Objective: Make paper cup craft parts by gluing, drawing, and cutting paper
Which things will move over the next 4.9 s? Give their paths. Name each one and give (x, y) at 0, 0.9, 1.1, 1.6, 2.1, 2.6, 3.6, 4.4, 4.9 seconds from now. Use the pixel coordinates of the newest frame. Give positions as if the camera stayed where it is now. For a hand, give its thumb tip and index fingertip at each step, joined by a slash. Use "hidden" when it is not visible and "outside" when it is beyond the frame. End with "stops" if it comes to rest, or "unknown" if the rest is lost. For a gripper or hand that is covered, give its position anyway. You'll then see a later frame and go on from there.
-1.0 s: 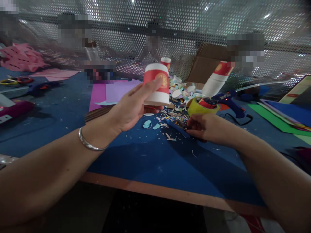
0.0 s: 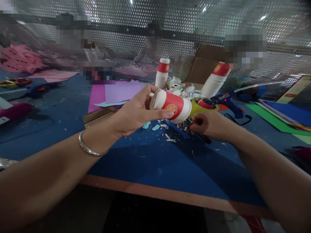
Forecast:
red and white paper cup: (172, 107) (187, 111) (184, 106) (178, 97) (181, 95) (178, 92) (178, 91) (183, 98) (183, 98)
black scissors: (201, 132) (208, 113) (215, 102) (193, 113) (190, 119) (189, 118) (186, 120) (188, 118) (189, 118)
left hand: (176, 113)/(167, 99) (177, 108)/(178, 113) (173, 103)/(176, 107) (173, 99)/(172, 104) (179, 107)/(178, 92) (177, 109)/(168, 88) (171, 113)/(163, 96) (180, 117)/(165, 101) (182, 119)/(164, 101)
right hand: (192, 126)/(198, 128) (203, 109)/(205, 108) (214, 101)/(219, 100) (192, 101)/(194, 118) (185, 108)/(190, 125) (186, 109)/(191, 126) (183, 110)/(184, 127) (185, 105)/(182, 125) (184, 105)/(182, 124)

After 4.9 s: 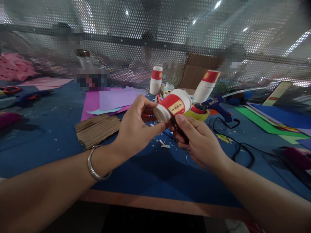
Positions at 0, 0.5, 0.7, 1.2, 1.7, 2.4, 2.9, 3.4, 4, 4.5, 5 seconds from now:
left hand: (174, 126)/(156, 109) (175, 123)/(156, 109) (172, 115)/(157, 109) (174, 118)/(160, 111) (171, 122)/(158, 107) (169, 113)/(155, 108) (167, 107)/(155, 107) (170, 113)/(158, 110) (169, 111)/(157, 112) (170, 112)/(156, 112) (169, 108)/(153, 110)
right hand: (173, 114)/(174, 131) (175, 115)/(177, 132) (175, 114)/(175, 131) (176, 116)/(178, 135) (173, 115)/(176, 133) (176, 115)/(176, 132) (175, 117)/(180, 135) stops

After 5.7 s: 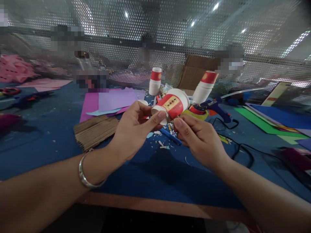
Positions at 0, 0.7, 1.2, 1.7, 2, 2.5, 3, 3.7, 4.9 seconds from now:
red and white paper cup: (171, 106) (171, 106) (171, 106) (173, 105) (172, 104) (172, 101) (175, 104) (176, 104) (178, 103)
left hand: (169, 111)/(154, 113) (168, 112)/(154, 115) (169, 114)/(153, 115) (169, 115)/(156, 115) (167, 115)/(154, 113) (169, 115)/(152, 110) (173, 120)/(156, 113) (174, 122)/(157, 114) (173, 118)/(159, 112)

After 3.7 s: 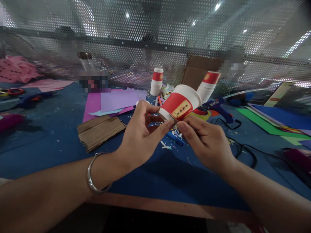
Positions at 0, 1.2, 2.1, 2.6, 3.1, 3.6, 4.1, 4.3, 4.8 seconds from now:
red and white paper cup: (179, 104) (182, 103) (182, 104) (182, 102) (182, 101) (180, 96) (182, 104) stops
left hand: (178, 122)/(160, 114) (176, 118)/(162, 112) (176, 122)/(164, 114) (176, 118)/(163, 108) (172, 114)/(163, 108) (174, 114)/(160, 105) (176, 123)/(165, 111) stops

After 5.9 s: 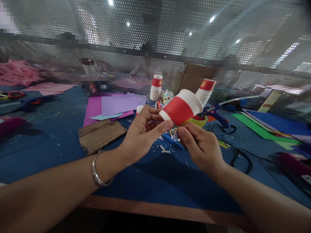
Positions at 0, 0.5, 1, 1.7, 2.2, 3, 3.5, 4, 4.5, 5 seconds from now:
red and white paper cup: (180, 109) (181, 110) (183, 111) (183, 109) (187, 109) (185, 107) (181, 108) stops
black scissors: (177, 129) (176, 128) (177, 131) (177, 130) (182, 135) (179, 130) (178, 130) (178, 132) (181, 130) (178, 130)
left hand: (174, 123)/(164, 116) (173, 122)/(165, 117) (179, 131)/(166, 119) (173, 123)/(161, 114) (173, 131)/(164, 121) (176, 124)/(164, 113) (176, 123)/(163, 114) (176, 132)/(166, 117) (170, 118)/(165, 114) (172, 120)/(164, 113)

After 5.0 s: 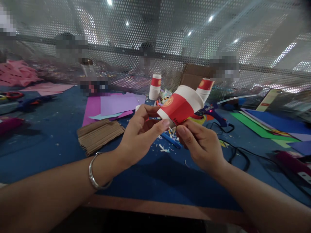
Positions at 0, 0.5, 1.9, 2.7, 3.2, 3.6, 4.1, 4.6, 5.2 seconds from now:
red and white paper cup: (180, 106) (179, 109) (176, 110) (179, 108) (178, 108) (176, 108) (177, 112) (176, 111) (174, 108)
left hand: (170, 119)/(162, 112) (173, 122)/(164, 116) (172, 126)/(161, 116) (173, 123)/(161, 115) (173, 124)/(161, 115) (173, 123)/(159, 112) (173, 132)/(163, 117) (172, 122)/(162, 117) (171, 125)/(158, 117)

